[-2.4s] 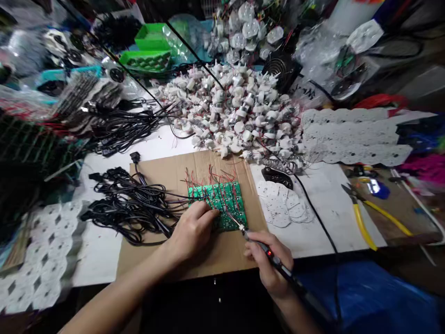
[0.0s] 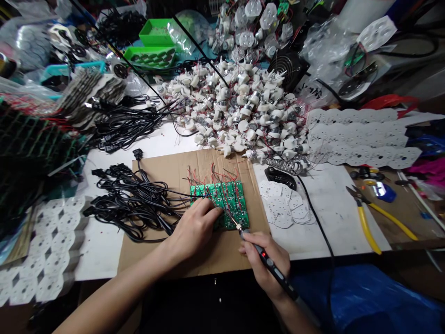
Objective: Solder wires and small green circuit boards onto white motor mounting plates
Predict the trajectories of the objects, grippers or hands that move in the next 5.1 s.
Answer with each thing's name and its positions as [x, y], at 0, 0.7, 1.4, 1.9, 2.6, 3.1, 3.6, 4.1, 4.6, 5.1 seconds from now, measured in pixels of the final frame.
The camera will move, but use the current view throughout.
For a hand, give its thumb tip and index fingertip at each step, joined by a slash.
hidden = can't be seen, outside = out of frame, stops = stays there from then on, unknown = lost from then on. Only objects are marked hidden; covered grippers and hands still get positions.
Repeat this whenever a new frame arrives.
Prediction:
soldering iron: [267, 259] [273, 253] [271, 253] [271, 253] [274, 255] [272, 254] [244, 212] [235, 203] [237, 204] [241, 208]
black power cord: hidden hidden [133, 120] [128, 118] [141, 201] [140, 199] [136, 192] [137, 189] stops
left hand: [211, 213]/[222, 214] [219, 215]/[221, 217] [173, 115]/[178, 120] [167, 108]/[170, 110] [207, 201]/[213, 199] [212, 192]/[212, 195] [216, 192]/[214, 197] stops
right hand: [249, 243]/[244, 237] [258, 244]/[254, 236] [260, 243]/[254, 236] [258, 244]/[253, 237] [258, 244]/[254, 236] [259, 245]/[254, 238] [232, 199]/[229, 187] [227, 190]/[220, 181] [227, 191]/[225, 181] [233, 194]/[230, 184]

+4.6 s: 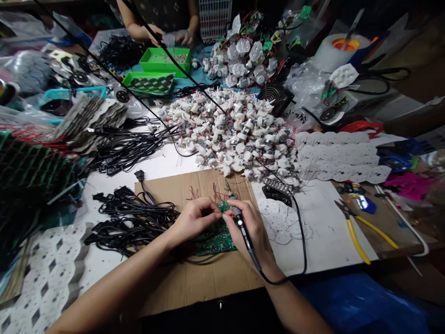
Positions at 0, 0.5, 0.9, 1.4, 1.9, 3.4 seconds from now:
soldering iron: [241, 225] [246, 230] [261, 259] [266, 268] stops
right hand: [230, 213]/[228, 203] [237, 215]/[234, 207] [247, 245]/[245, 236] [249, 250]/[245, 245] [247, 248]/[241, 245] [248, 249]/[246, 242]

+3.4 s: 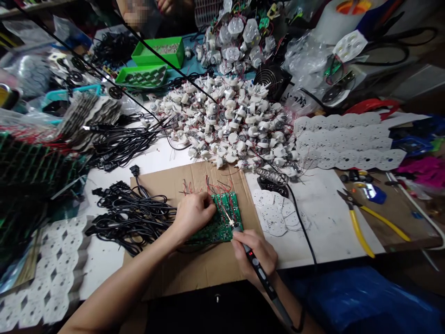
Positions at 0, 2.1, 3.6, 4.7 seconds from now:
soldering iron: [254, 260] [284, 265] [271, 265] [283, 300]
black power cord: hidden [129, 213] [147, 229] [148, 232]
left hand: [210, 205]/[210, 209] [184, 205]/[191, 199] [225, 234]/[223, 242] [225, 234]/[223, 240]
right hand: [238, 240]/[234, 234] [266, 249]/[267, 244] [253, 246]/[254, 241] [265, 280]/[260, 275]

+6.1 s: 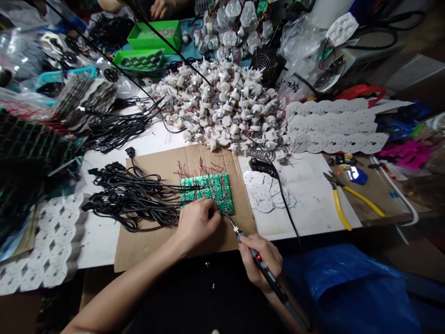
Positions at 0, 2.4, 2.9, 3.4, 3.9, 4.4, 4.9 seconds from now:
soldering iron: [259, 260] hidden hidden [252, 221] [244, 202] [241, 199] [238, 202]
black power cord: hidden [109, 128] [110, 125] [21, 113] [152, 185] [148, 184] [148, 182]
left hand: [214, 211]/[213, 216] [144, 109]/[151, 112] [150, 105]/[152, 105] outside [202, 195]/[210, 193] [210, 193]/[210, 197] [210, 192]/[208, 198]

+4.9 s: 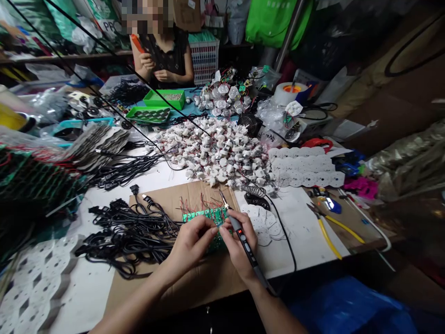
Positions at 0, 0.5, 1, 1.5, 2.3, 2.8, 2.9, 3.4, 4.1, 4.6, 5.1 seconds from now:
soldering iron: [242, 237] [245, 238] [242, 240] [243, 248] [259, 274] [257, 276] [259, 274] [259, 273] [256, 273] [260, 274] [260, 275]
black power cord: [161, 219] [168, 214] [170, 211] [170, 209] [180, 208] stops
right hand: [224, 227]/[228, 213] [231, 224]/[230, 214] [225, 226]/[225, 214] [232, 234]/[231, 222] [248, 265]/[242, 254] [247, 264]/[241, 256] [248, 264]/[242, 254] [248, 262]/[242, 252] [246, 262]/[241, 252] [248, 263]/[243, 253] [248, 265]/[242, 256]

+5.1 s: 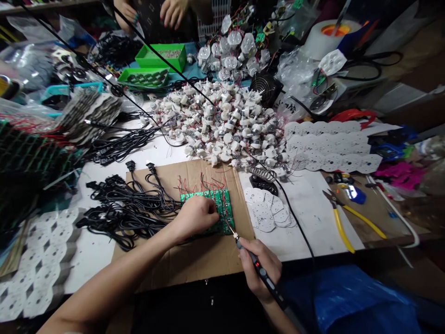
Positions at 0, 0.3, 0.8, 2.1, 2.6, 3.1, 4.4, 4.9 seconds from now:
soldering iron: [257, 263] [254, 266] [262, 265] hidden hidden [262, 255] [243, 228] [252, 248]
black power cord: hidden hidden hidden [122, 144] [110, 138] [116, 210] [138, 212] [141, 211]
left hand: [213, 215]/[212, 219] [213, 215]/[213, 219] [213, 215]/[213, 219] [170, 134]/[174, 135] [146, 106]/[143, 109] [195, 188]/[193, 193] [213, 198]/[210, 203] [212, 199]/[212, 204]

